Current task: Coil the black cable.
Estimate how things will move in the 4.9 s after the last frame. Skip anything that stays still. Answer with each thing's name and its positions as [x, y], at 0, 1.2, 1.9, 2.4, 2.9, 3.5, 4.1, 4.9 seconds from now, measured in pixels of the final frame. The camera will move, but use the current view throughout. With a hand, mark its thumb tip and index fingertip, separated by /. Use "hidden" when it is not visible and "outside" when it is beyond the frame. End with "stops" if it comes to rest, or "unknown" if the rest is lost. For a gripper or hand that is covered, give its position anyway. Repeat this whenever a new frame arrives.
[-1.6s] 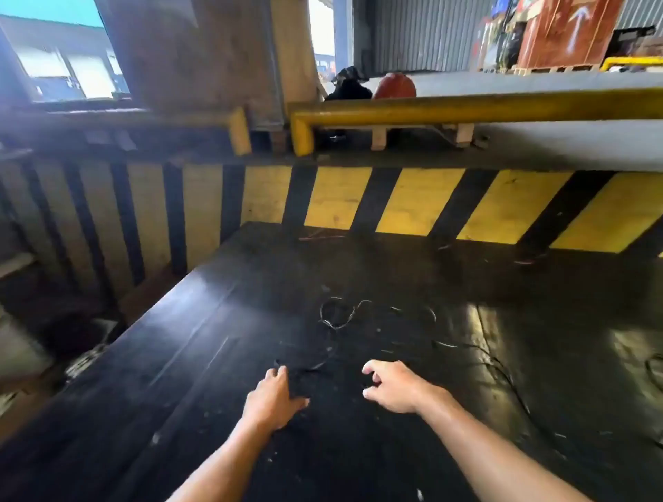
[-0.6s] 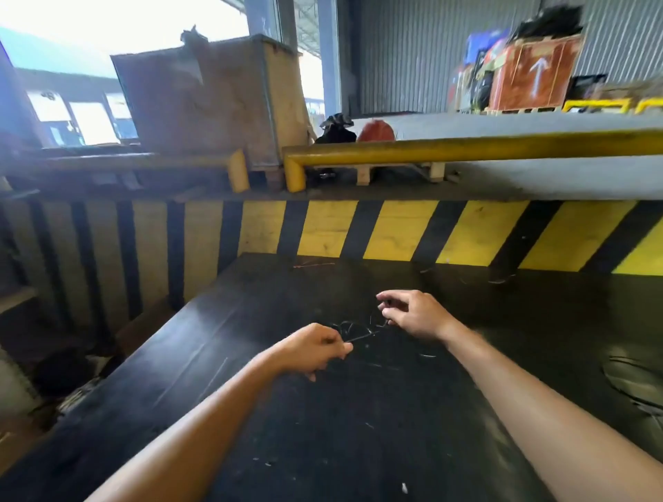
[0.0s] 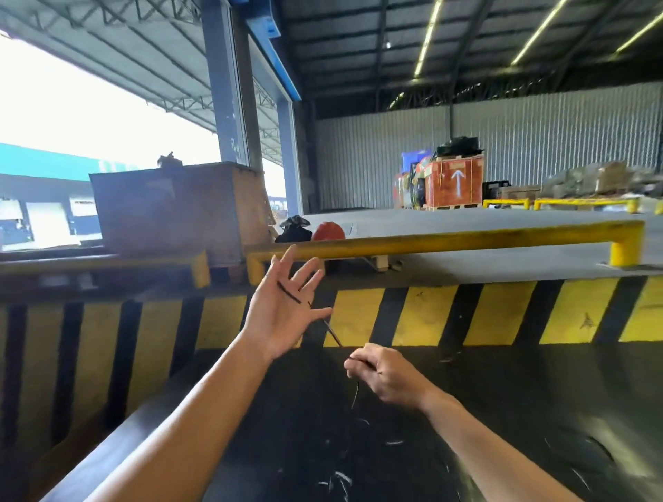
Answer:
black cable: [337, 340] [347, 319] [310, 264] [342, 332] [347, 308] [321, 265] [351, 246] [343, 241]
left hand: [282, 258]/[303, 245] [327, 285]/[335, 278] [284, 199]/[307, 182] [354, 282]/[389, 296] [345, 248]/[350, 239] [311, 208]/[330, 193] [322, 195]/[370, 184] [310, 188]/[351, 176]
right hand: [344, 362]/[346, 377] [394, 298]/[403, 307] [351, 382]/[359, 398] [421, 256]/[431, 271] [399, 295]/[410, 305] [356, 340]/[367, 344] [381, 332]/[398, 353] [372, 337]/[380, 351]

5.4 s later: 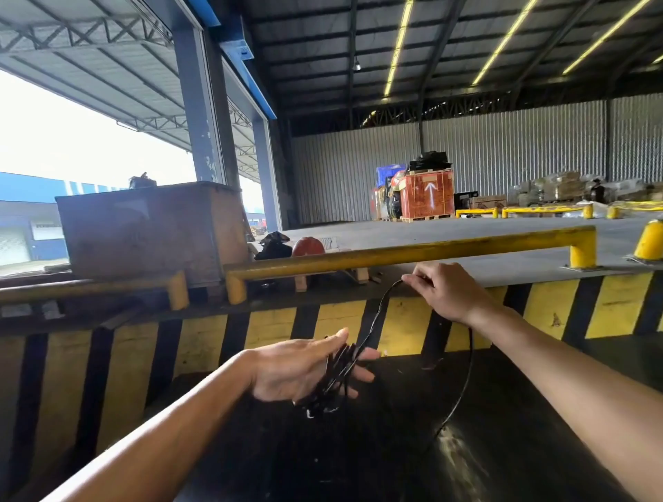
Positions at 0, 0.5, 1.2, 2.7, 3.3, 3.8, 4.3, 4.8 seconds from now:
black cable: [337, 375] [313, 307] [303, 287] [305, 403] [321, 401] [327, 379] [337, 419] outside
left hand: [344, 328]/[377, 354] [323, 276]/[316, 317] [292, 244]/[318, 252] [313, 339]/[311, 402] [317, 316]/[307, 380] [319, 306]/[318, 354] [349, 328]/[339, 369] outside
right hand: [402, 277]/[415, 290] [365, 301]/[379, 310] [351, 342]/[364, 356] [341, 349]/[340, 363] [351, 358]/[345, 367] [331, 378]/[323, 366] [336, 392]/[325, 388] outside

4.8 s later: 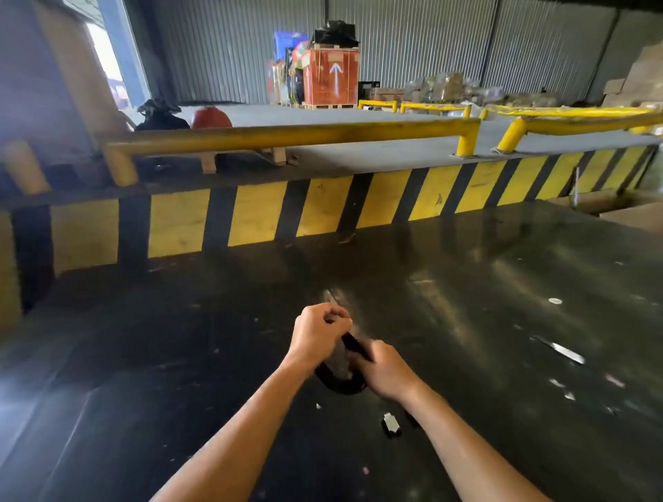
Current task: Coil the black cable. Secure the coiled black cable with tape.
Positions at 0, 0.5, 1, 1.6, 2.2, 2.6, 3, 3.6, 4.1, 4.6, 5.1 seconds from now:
black cable: [342, 367] [273, 474] [298, 457] [337, 344] [335, 322] [344, 311] [350, 307] [349, 298] [351, 300] [347, 284] [348, 293]
black tape strip with white end: [392, 426] [393, 425] [374, 388] [351, 292] [356, 274] [377, 255] [394, 244] [378, 248] [376, 249] [358, 236] [363, 246]
left hand: [349, 320]/[349, 322] [277, 429]/[293, 428] [307, 412]/[313, 408] [353, 299]/[351, 306] [355, 293]/[357, 291] [362, 277]/[361, 280] [367, 268]/[359, 274] [355, 254]/[354, 262] [354, 255]/[362, 258] [335, 245]/[347, 250] [341, 255]/[346, 259]
right hand: [344, 351]/[344, 359] [393, 428]/[396, 430] [369, 389]/[365, 396] [347, 294]/[348, 302] [345, 281]/[344, 280] [373, 253]/[366, 267] [373, 254]/[376, 247] [355, 264]/[348, 263] [360, 248]/[353, 246] [348, 271]/[343, 257] [348, 261]/[348, 261]

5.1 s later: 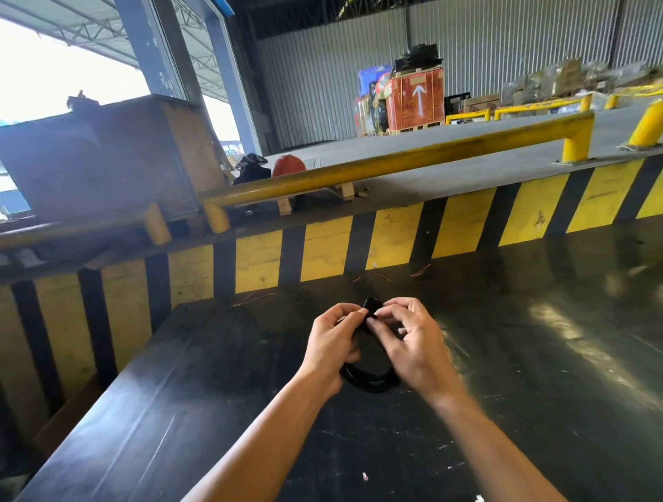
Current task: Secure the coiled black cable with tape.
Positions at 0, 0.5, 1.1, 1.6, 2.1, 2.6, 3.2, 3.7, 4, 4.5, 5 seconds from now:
black cable: [370, 357] [385, 389] [398, 459] [402, 472] [401, 442] [397, 413] [409, 394] [399, 379] [399, 359] [388, 342] [382, 330]
black tape strip with white end: [372, 308] [387, 350] [422, 448] [424, 462] [424, 428] [420, 401] [438, 393] [423, 378] [437, 360] [428, 346] [412, 345]
black tape strip with white end: [480, 499] [480, 499] [480, 499] outside [425, 396] [416, 375] [442, 332] [472, 317] [434, 322] [403, 307] [408, 322]
left hand: [364, 310]/[369, 316] [382, 337]/[381, 358] [397, 448]/[394, 432] [402, 459]/[401, 427] [415, 409]/[420, 408] [407, 374]/[418, 379] [420, 358]/[428, 373] [410, 343]/[413, 361] [400, 339]/[400, 330] [386, 325]/[387, 310] [376, 320]/[378, 318]
right hand: [369, 320]/[369, 319] [386, 352]/[396, 349] [462, 451]/[475, 447] [478, 498]/outside [430, 397]/[432, 389] [416, 383]/[411, 368] [445, 323]/[439, 330] [458, 310]/[450, 306] [422, 327]/[427, 325] [405, 311]/[409, 311] [410, 318]/[413, 326]

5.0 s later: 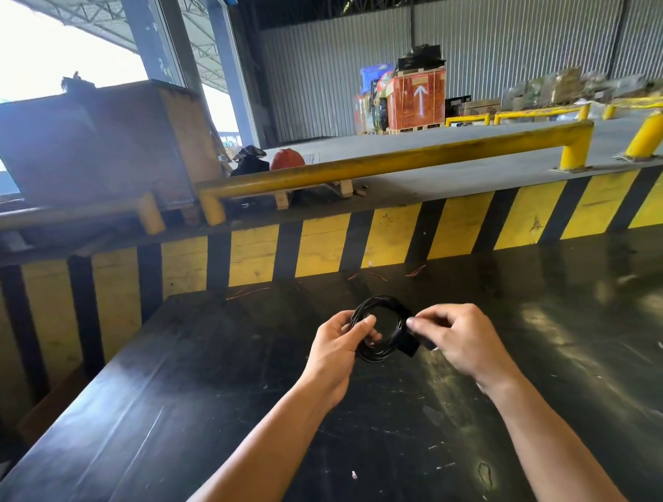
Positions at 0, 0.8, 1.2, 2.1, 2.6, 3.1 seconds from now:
black cable: [379, 329] [394, 340] [390, 343] [388, 448] [367, 440] [360, 421]
black tape strip with white end: [408, 346] [413, 364] [414, 372] [386, 491] [346, 450] [340, 428]
black tape strip with white end: [408, 323] [400, 329] [408, 331] [403, 418] [390, 437] [380, 416]
left hand: [373, 319]/[375, 318] [396, 337]/[398, 316] [396, 344]/[369, 293] [385, 433]/[390, 385] [352, 465]/[355, 445] [346, 446]/[344, 419]
right hand: [408, 319]/[410, 327] [404, 332]/[410, 331] [408, 337]/[405, 328] [396, 408]/[395, 418] [391, 445]/[391, 443] [379, 436]/[390, 417]

